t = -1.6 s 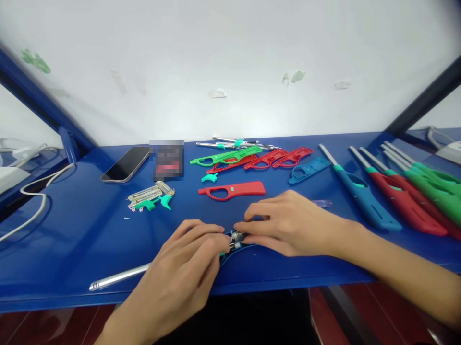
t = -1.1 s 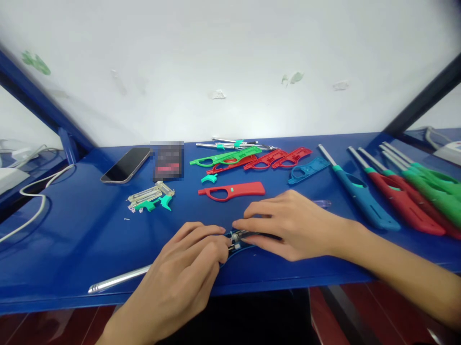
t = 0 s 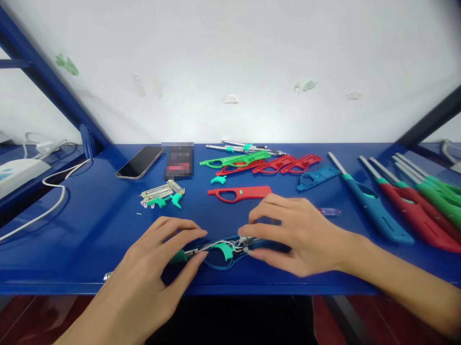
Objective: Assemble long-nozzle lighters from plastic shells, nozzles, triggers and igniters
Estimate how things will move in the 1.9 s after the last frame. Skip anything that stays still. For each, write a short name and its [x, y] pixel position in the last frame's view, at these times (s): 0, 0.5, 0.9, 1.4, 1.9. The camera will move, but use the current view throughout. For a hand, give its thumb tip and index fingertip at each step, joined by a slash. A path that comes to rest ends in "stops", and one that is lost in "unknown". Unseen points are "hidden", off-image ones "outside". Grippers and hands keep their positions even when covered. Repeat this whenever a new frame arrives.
left hand: [204, 250]/[208, 235] [204, 248]/[213, 249] [205, 249]/[212, 253] [206, 246]/[213, 248] [206, 240]/[216, 236]
right hand: [251, 252]/[242, 237] [246, 270]/[229, 248] [245, 265]/[231, 246] [243, 265]/[232, 242] [248, 251]/[232, 238]

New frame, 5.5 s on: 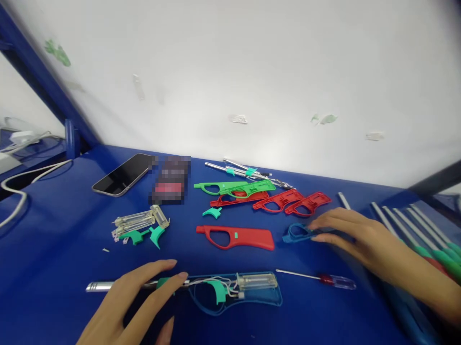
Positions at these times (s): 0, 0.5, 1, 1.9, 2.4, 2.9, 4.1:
blue lighter body with metal nozzle: hidden hidden [214, 294] [199, 302] [198, 305] [200, 302] [208, 300]
blue shell cover half: [306, 232] [293, 257] [261, 288] [238, 293] [227, 292] [218, 292] [224, 294]
right hand: [317, 237]/[311, 230] [317, 259]/[299, 248] [271, 309]/[255, 267] [246, 329]/[232, 274] [231, 319]/[223, 271] [221, 319]/[213, 274] [227, 313]/[220, 272]

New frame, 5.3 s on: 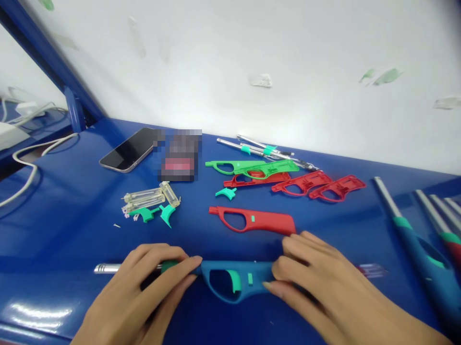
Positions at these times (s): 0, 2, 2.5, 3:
blue lighter body with metal nozzle: [230, 280] [230, 299] [230, 284] [228, 300]
blue shell cover half: [251, 277] [246, 293] [248, 276] [244, 292]
right hand: [280, 287]/[271, 286] [262, 309]/[244, 280] [261, 308]/[250, 262] [263, 309]/[251, 286]

